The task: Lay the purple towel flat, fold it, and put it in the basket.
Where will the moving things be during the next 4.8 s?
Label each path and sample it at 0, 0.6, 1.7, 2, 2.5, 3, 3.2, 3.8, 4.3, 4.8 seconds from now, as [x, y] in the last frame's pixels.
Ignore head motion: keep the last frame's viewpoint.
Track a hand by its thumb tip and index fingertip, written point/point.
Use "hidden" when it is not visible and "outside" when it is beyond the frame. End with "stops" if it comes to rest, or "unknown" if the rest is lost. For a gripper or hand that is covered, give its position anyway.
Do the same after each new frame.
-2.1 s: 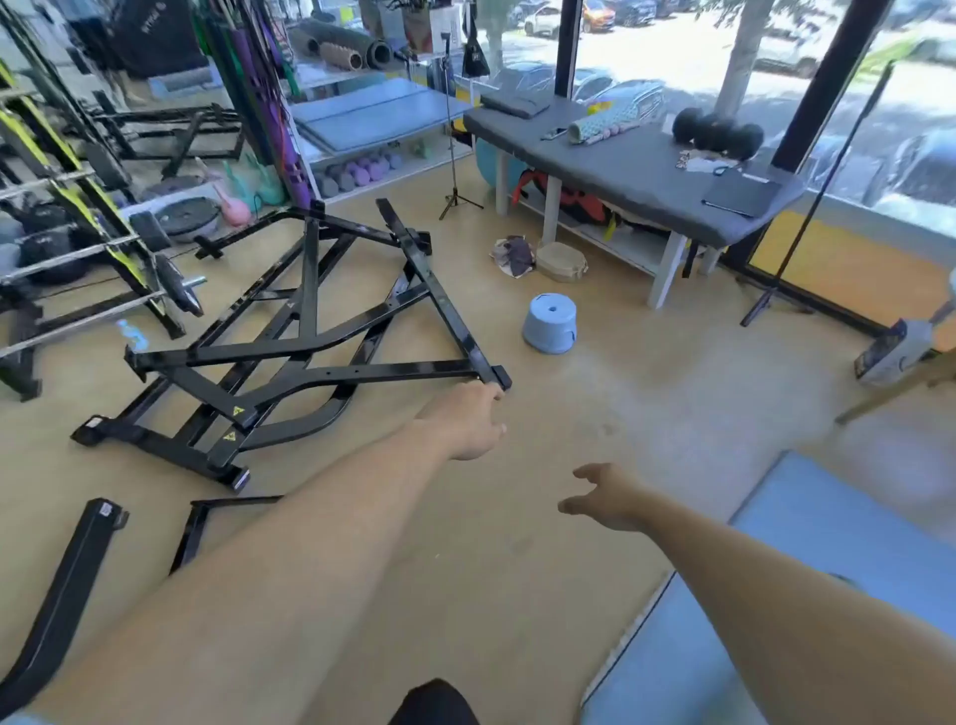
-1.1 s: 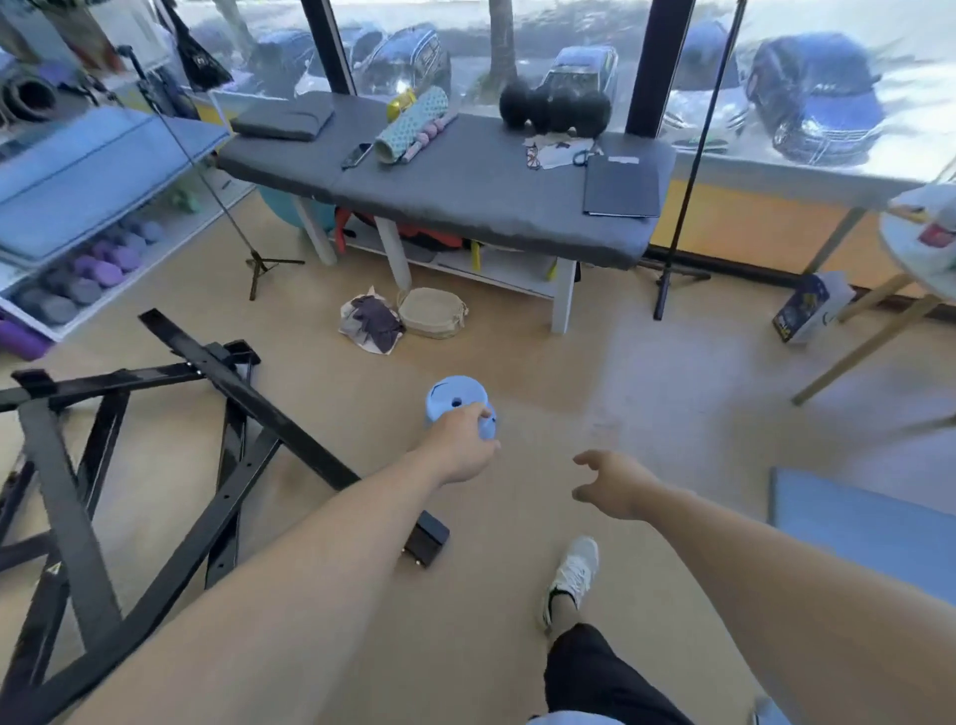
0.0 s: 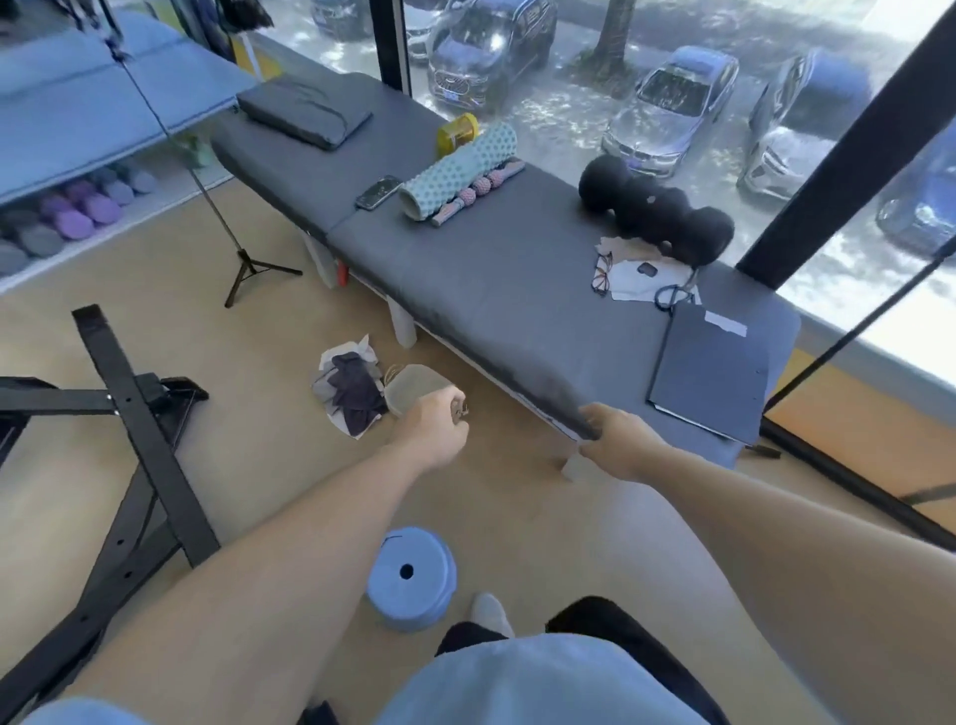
purple towel: [356, 392] [356, 392] [356, 392] [356, 392] [353, 405] [345, 382] [357, 372] [443, 334] [461, 360] [444, 328]
left hand: [460, 422]/[465, 403] [403, 305]/[397, 296] [304, 317]/[303, 314] [326, 363]/[327, 359] [339, 347]/[348, 340] [355, 351]/[353, 343] [366, 331]/[368, 335] [423, 277]/[429, 282] [475, 316]/[477, 303] [456, 260]/[454, 263]
right hand: [583, 446]/[581, 411] [465, 287]/[455, 272] [334, 327]/[336, 323] [349, 372]/[344, 367] [350, 375]/[348, 378] [350, 337]/[354, 340] [369, 329]/[370, 332] [481, 323]/[472, 323] [458, 301]/[470, 292] [451, 327]/[449, 326]

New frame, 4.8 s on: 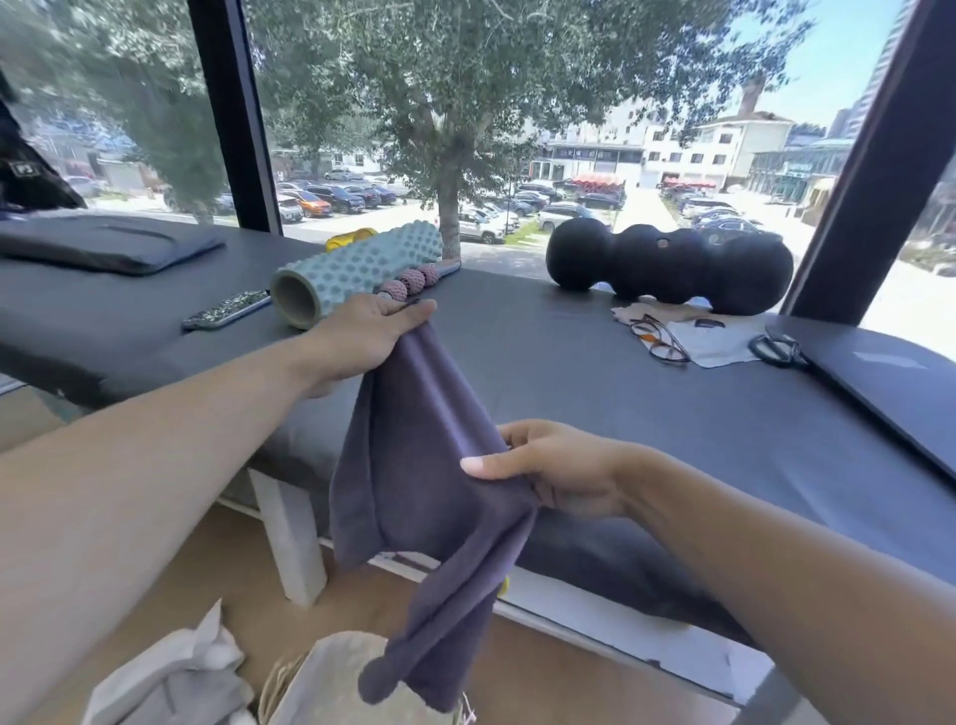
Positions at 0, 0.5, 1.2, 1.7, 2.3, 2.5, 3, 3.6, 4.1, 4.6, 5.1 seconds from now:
purple towel: [426, 493] [638, 512] [628, 200] [535, 408] [558, 462] [558, 462] [558, 462] [557, 457] [629, 466] [575, 430] [473, 445]
left hand: [439, 296]/[423, 327] [382, 308]/[383, 320] [366, 105]/[365, 125] [326, 370]/[329, 380] [455, 387]/[445, 362] [466, 412]/[446, 383] [392, 405]/[378, 380] [856, 633]/[859, 554] [932, 483]/outside [579, 395]/[591, 407] [401, 420]/[416, 429]
right hand: [465, 470]/[451, 474] [760, 449]/[760, 456] [889, 95]/[917, 116] [724, 493]/[749, 480] [625, 419]/[620, 396] [612, 444]/[614, 409] [729, 410]/[754, 397] [775, 419]/[812, 430] [881, 345]/[895, 357] [624, 244]/[629, 255] [470, 271]/[471, 281]

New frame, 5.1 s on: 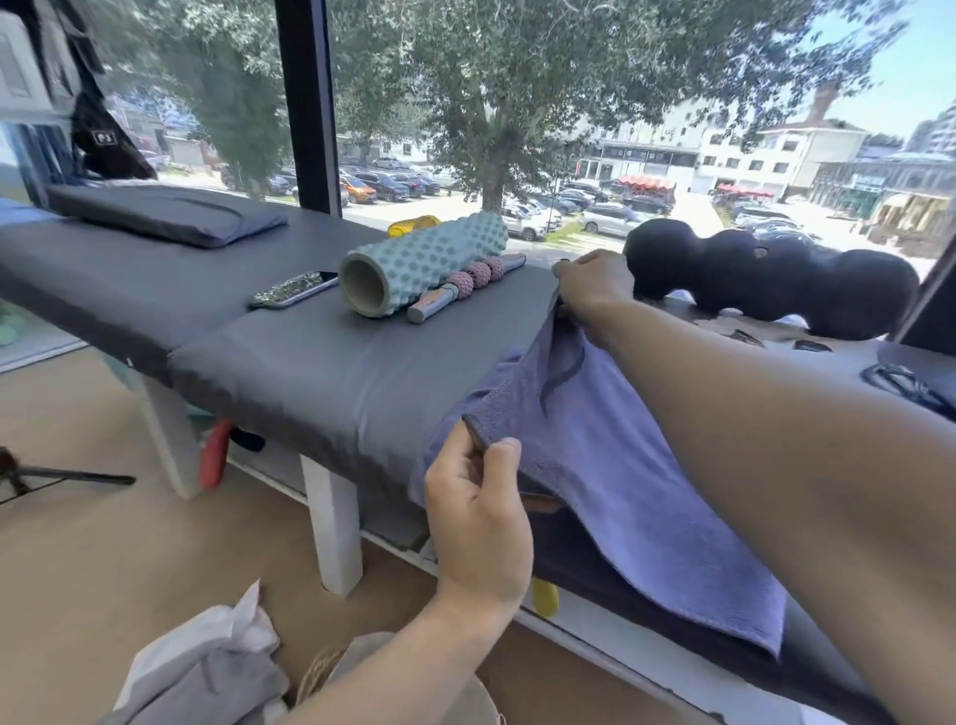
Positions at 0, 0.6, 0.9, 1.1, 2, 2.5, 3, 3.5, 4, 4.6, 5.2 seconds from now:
purple towel: [597, 478] [576, 496] [575, 489] [574, 491] [572, 481] [602, 468] [599, 465] [636, 456] [700, 481] [735, 501] [661, 442]
left hand: [505, 437]/[516, 447] [429, 461]/[429, 480] [433, 454]/[434, 470] [435, 444]/[434, 462] [441, 441]/[406, 479] [616, 554]/[597, 469] [685, 664]/[694, 533] [694, 589]/[723, 557] [520, 434]/[505, 460] [536, 422]/[520, 454] [516, 377]/[510, 395]
right hand: [562, 269]/[564, 280] [516, 346]/[521, 347] [510, 349]/[521, 358] [523, 324]/[530, 332] [530, 347]/[562, 354] [628, 373]/[684, 379] [666, 384]/[717, 399] [770, 422]/[781, 418] [813, 557]/[770, 496] [902, 488]/[897, 520] [760, 399]/[763, 420]

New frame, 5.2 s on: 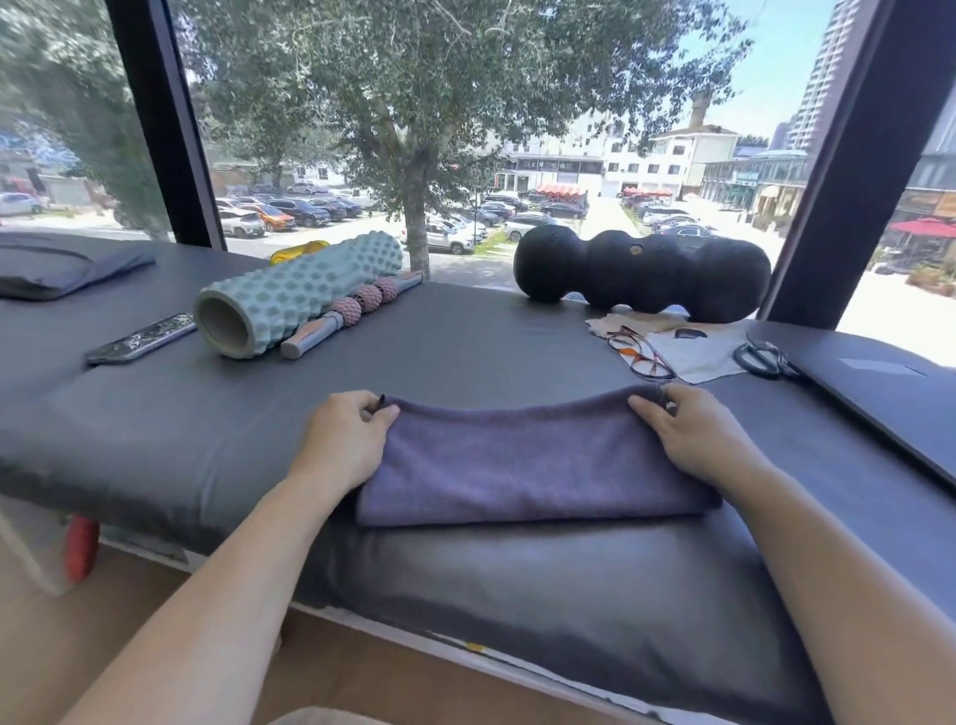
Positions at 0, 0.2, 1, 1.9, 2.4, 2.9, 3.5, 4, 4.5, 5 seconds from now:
purple towel: [530, 460] [529, 459] [535, 462] [540, 463] [544, 359] [548, 447] [542, 448] [551, 449] [546, 456] [564, 453]
left hand: [392, 407]/[389, 428] [398, 403]/[389, 418] [413, 429]/[404, 412] [406, 437]/[412, 419] [393, 364]/[410, 352] [414, 445]/[416, 444] [413, 467]/[437, 454] [420, 435]/[435, 423] [433, 497]/[403, 491] [562, 441]/[548, 407]
right hand: [635, 395]/[642, 416] [636, 406]/[640, 411] [633, 413]/[647, 402] [668, 458]/[655, 455] [678, 379]/[675, 361] [664, 474]/[670, 460] [682, 470]/[649, 471] [714, 469]/[709, 464] [689, 504]/[698, 511] [645, 458]/[731, 489]

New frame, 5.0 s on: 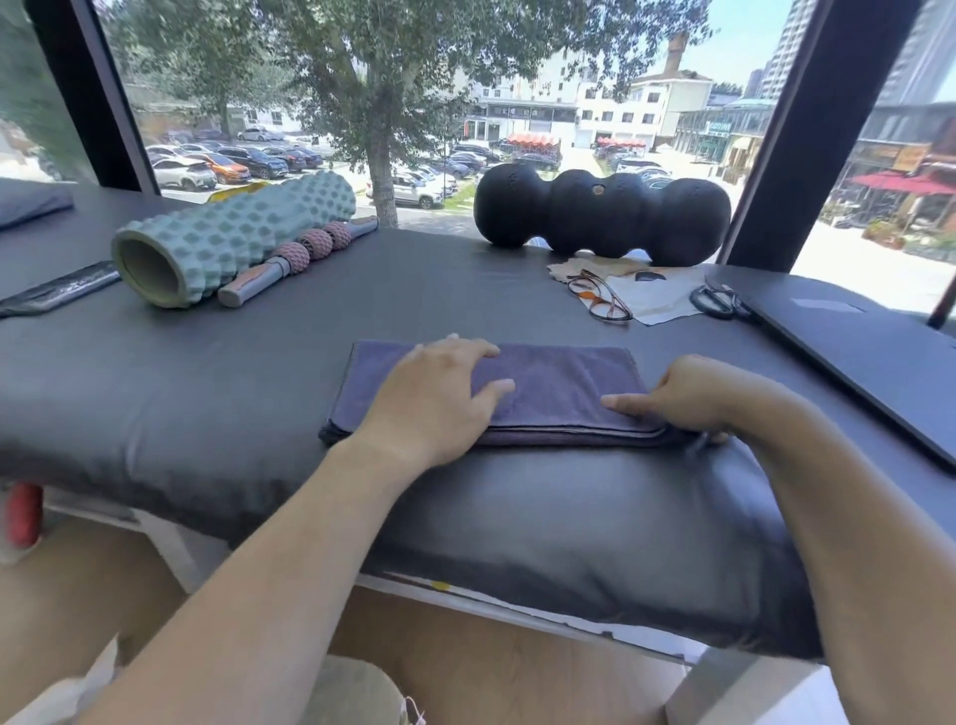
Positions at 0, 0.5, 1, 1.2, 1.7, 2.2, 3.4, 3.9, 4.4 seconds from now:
purple towel: [515, 393] [512, 391] [549, 394] [547, 388] [437, 395] [439, 400] [437, 396] [424, 402] [460, 405]
left hand: [512, 380]/[500, 347] [529, 389]/[509, 355] [511, 415]/[481, 359] [484, 388]/[468, 349] [404, 383]/[410, 349] [402, 374]/[408, 345] [394, 380]/[402, 365] [391, 388]/[397, 383] [386, 342]/[399, 329]
right hand: [596, 395]/[678, 422] [609, 376]/[633, 363] [670, 356]/[670, 308] [620, 312]/[624, 259] [446, 341]/[451, 269] [449, 331]/[454, 275] [470, 336]/[450, 274] [425, 359]/[410, 308] [466, 302]/[446, 296]

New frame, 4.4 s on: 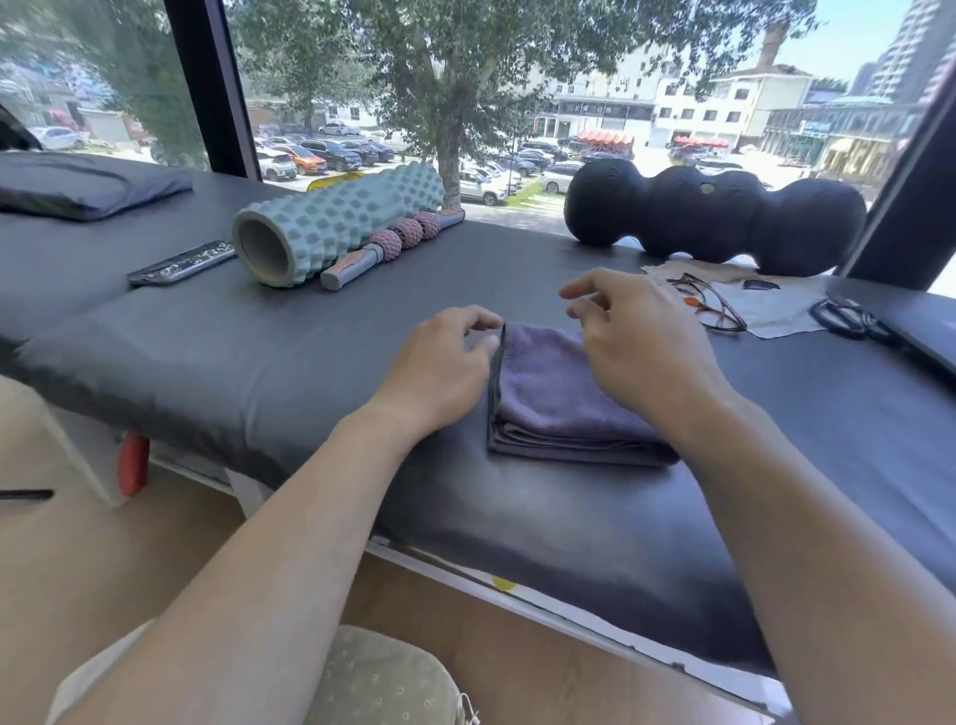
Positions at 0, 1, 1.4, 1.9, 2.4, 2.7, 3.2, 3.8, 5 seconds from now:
purple towel: [565, 396] [565, 396] [565, 396] [565, 396] [565, 396] [592, 395] [663, 350] [614, 408] [624, 443]
left hand: [490, 336]/[502, 323] [524, 350]/[535, 315] [539, 373]/[541, 333] [544, 397]/[506, 348] [550, 396]/[497, 355] [556, 394]/[494, 353] [591, 312]/[493, 261] [553, 377]/[558, 358] [506, 414]/[532, 418]
right hand: [584, 299]/[560, 292] [578, 325]/[577, 293] [553, 376]/[550, 337] [570, 379]/[596, 344] [626, 360]/[650, 377] [604, 408]/[674, 420] [696, 318]/[696, 263] [642, 391]/[625, 356] [716, 446]/[682, 440]

